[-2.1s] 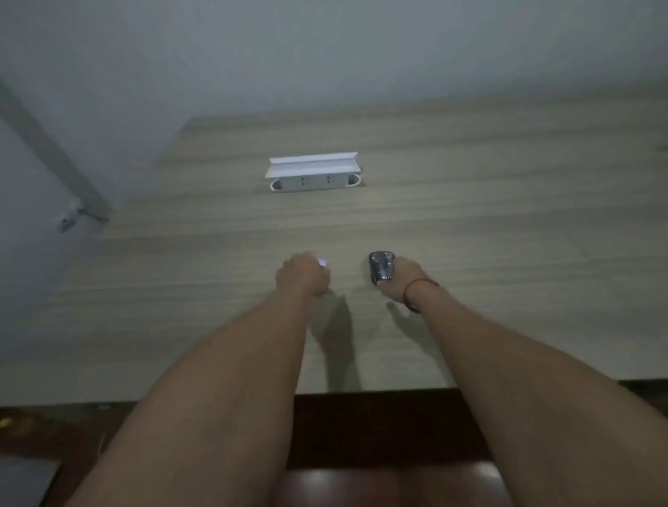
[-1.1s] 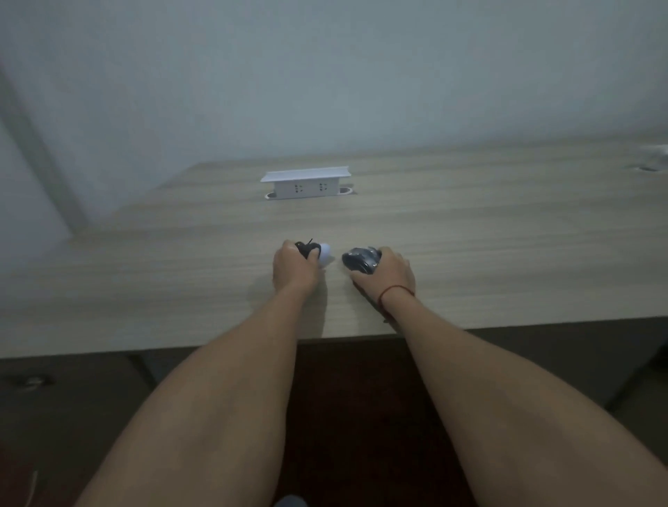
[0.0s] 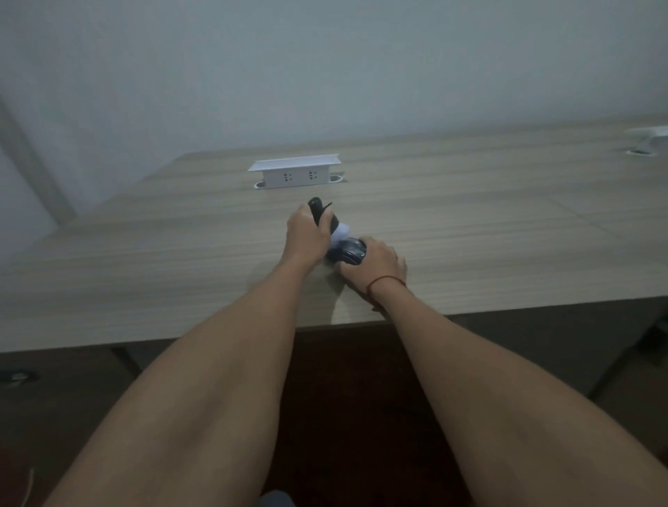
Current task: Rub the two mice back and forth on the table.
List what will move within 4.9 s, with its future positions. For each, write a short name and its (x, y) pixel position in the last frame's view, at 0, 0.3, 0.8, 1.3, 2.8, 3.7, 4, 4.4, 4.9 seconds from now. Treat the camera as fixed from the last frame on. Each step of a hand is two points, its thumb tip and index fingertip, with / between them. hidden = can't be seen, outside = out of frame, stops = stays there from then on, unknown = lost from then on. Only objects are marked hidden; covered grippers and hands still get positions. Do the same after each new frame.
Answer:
black brush with white bristles: (330, 222) (315, 228) (316, 230) (323, 231) (287, 233) (297, 249) (304, 238) (305, 240) (299, 239)
black computer mouse: (349, 252) (344, 252) (347, 253) (349, 253) (340, 258) stops
left hand: (327, 211)/(316, 217) (314, 219)/(304, 226) (321, 225)/(309, 228) (324, 223)/(318, 229) (288, 223)/(281, 231) (300, 237)/(298, 248) (309, 230)/(304, 238) (312, 229)/(304, 240) (304, 229)/(299, 239)
right hand: (336, 260)/(352, 247) (333, 262)/(352, 244) (335, 263)/(349, 249) (335, 263)/(354, 251) (329, 259)/(363, 239) (338, 246)/(358, 244) (330, 247)/(356, 243) (330, 249)/(357, 232) (334, 249)/(357, 233)

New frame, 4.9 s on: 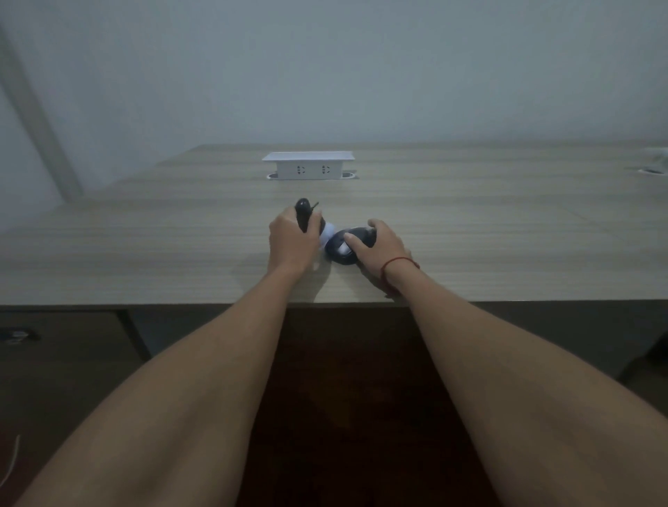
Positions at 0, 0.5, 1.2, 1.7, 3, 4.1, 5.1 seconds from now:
black brush with white bristles: (311, 220) (314, 213) (313, 217) (315, 235) (308, 228) (313, 222) (311, 221)
left hand: (317, 209)/(311, 219) (318, 201)/(308, 208) (318, 204)/(309, 212) (321, 223)/(309, 225) (314, 215)/(302, 221) stops
right hand: (346, 232)/(368, 221) (327, 240)/(374, 230) (324, 248)/(366, 230) (333, 256)/(358, 233) (337, 253)/(356, 230) (333, 262)/(356, 235) (351, 235)/(362, 235)

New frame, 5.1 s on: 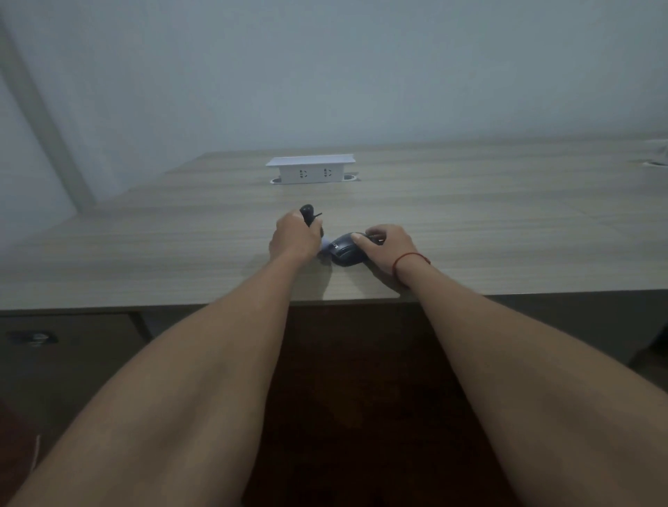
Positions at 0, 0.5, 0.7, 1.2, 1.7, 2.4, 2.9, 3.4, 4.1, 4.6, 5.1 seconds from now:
black brush with white bristles: (312, 223) (321, 222) (316, 211) (318, 226) (332, 222) (351, 224) (324, 221) (323, 232) (332, 240) (321, 241) (324, 231)
black computer mouse: (351, 249) (346, 249) (351, 248) (358, 244) (361, 243) (368, 244) (361, 242) (355, 247) stops
left hand: (319, 216)/(303, 222) (328, 213)/(313, 222) (322, 205)/(310, 212) (322, 212)/(307, 225) (334, 209)/(324, 219) (358, 212)/(341, 218) (328, 210)/(321, 215) (325, 219)/(311, 224) (338, 226)/(328, 233) (327, 226)/(316, 234) (324, 216)/(314, 223)
right hand: (351, 235)/(363, 235) (357, 234)/(358, 233) (361, 233)/(357, 233) (333, 253)/(359, 229) (339, 253)/(357, 241) (341, 254)/(363, 231) (341, 253)/(360, 229) (362, 234)/(357, 243) (360, 229)/(364, 236) (360, 238)/(356, 228) (364, 236)/(363, 233)

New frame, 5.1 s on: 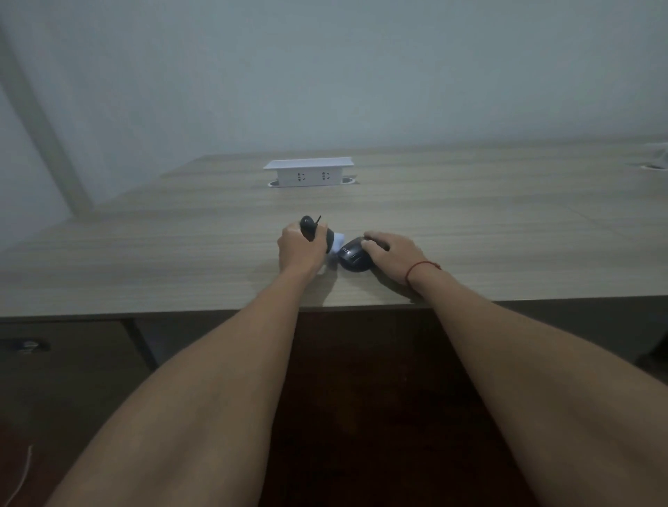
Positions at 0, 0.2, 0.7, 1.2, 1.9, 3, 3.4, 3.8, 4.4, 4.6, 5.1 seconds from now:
black brush with white bristles: (322, 235) (321, 238) (319, 234) (321, 239) (323, 235) (324, 250) (320, 224) (319, 225) (312, 228) (318, 242) (327, 221)
black computer mouse: (357, 254) (355, 252) (354, 256) (351, 255) (351, 255) (352, 251) (351, 248) (348, 250) (342, 250) (356, 248) (357, 249)
left hand: (322, 220)/(312, 227) (320, 224)/(312, 234) (321, 219)/(312, 224) (327, 226)/(312, 232) (328, 223)/(314, 230) (328, 238)/(319, 243) (321, 210)/(309, 216) (317, 209)/(303, 219) (317, 222)/(308, 224) (322, 228)/(311, 228) (326, 207)/(317, 215)
right hand: (363, 240)/(361, 237) (358, 237)/(364, 242) (361, 235)/(360, 257) (353, 236)/(360, 246) (353, 236)/(356, 241) (354, 229)/(360, 245) (343, 264)/(358, 245) (355, 263)/(356, 234) (350, 248)/(362, 239) (365, 238)/(372, 234) (335, 261)/(363, 235)

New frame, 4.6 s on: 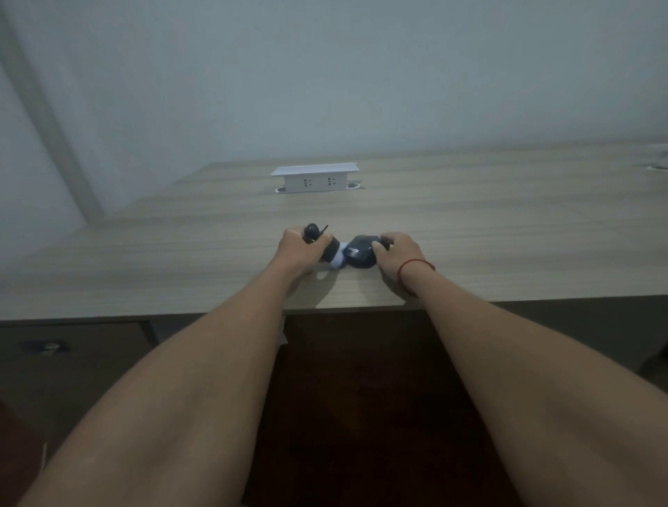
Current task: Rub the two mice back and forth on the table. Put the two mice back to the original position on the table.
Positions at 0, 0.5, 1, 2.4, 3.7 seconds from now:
black brush with white bristles: (327, 246) (335, 225) (341, 224) (318, 257) (317, 236)
black computer mouse: (363, 251) (364, 252) (361, 256) (367, 249) (373, 235)
left hand: (330, 232)/(319, 233) (334, 211)/(325, 220) (350, 214)/(334, 221) (312, 249)/(298, 252) (333, 234)/(304, 244)
right hand: (372, 241)/(379, 237) (343, 263)/(370, 239) (341, 264)/(380, 228) (341, 256)/(367, 250) (351, 242)/(398, 220)

